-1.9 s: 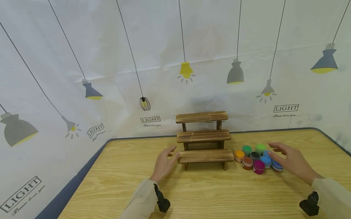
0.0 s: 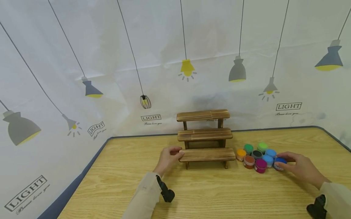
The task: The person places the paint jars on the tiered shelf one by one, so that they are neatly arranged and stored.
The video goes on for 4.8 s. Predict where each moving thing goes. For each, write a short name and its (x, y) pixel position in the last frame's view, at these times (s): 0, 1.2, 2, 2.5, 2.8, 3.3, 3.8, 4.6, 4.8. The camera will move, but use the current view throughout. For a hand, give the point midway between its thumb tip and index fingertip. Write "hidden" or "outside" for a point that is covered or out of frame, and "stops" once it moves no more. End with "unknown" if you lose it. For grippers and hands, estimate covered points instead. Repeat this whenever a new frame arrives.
dark blue paint jar: (280, 164) (285, 158) (245, 144) (221, 132) (206, 127) (190, 118) (187, 114) stops
right hand: (270, 158) (275, 154) (240, 141) (217, 130) (204, 126) (188, 116) (186, 113) stops

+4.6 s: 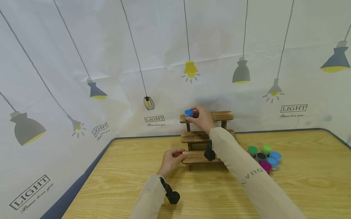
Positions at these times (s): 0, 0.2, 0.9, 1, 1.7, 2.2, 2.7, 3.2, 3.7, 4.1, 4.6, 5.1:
light blue paint jar: (276, 157) (276, 157) (276, 157) (276, 157) (276, 157) (276, 157) (276, 157) (275, 156) (275, 157) (280, 159) (284, 163) (284, 163)
right hand: (188, 114) (188, 114) (197, 116) (199, 120) (240, 135) (269, 143) (271, 150) (268, 150) (268, 150) (271, 152) (276, 155) (275, 158)

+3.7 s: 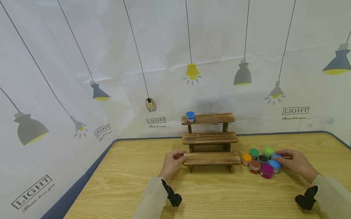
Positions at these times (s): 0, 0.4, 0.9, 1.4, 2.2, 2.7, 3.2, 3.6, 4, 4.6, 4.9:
light blue paint jar: (277, 159) (281, 161) (286, 166) (286, 165) (286, 154) (260, 145) (230, 135) (218, 124) (212, 118) (207, 115) (207, 115)
right hand: (269, 153) (273, 154) (278, 158) (277, 160) (277, 150) (253, 141) (224, 133) (214, 122) (208, 117) (204, 113) (205, 113)

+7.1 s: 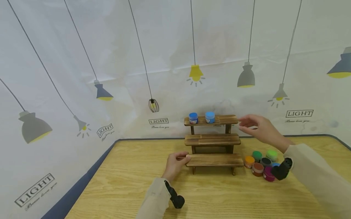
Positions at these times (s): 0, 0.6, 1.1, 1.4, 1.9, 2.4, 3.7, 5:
light blue paint jar: (275, 165) (275, 165) (275, 165) (275, 165) (277, 168) (278, 168) (281, 167) (259, 145)
right hand: (236, 124) (259, 146) (268, 156) (270, 160) (270, 161) (271, 162) (274, 161) (253, 141)

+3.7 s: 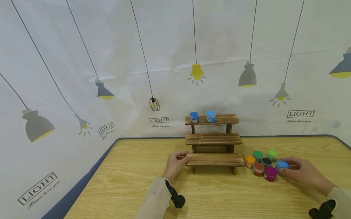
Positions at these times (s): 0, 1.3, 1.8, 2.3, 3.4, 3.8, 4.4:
light blue paint jar: (282, 167) (261, 145) (241, 135) (230, 121) (228, 116) stops
right hand: (275, 162) (254, 140) (235, 131) (226, 118) (225, 113) (224, 113) (228, 109)

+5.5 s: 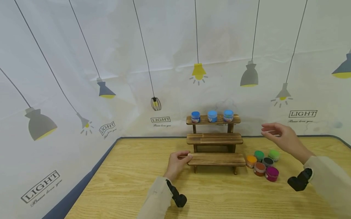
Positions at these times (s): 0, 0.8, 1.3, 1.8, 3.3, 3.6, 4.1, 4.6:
lime green paint jar: (274, 156) (274, 156) (274, 155) (276, 156) (283, 157) (276, 152) (251, 147) (223, 142)
right hand: (258, 129) (270, 145) (267, 149) (269, 151) (275, 152) (268, 147) (244, 142) (218, 138)

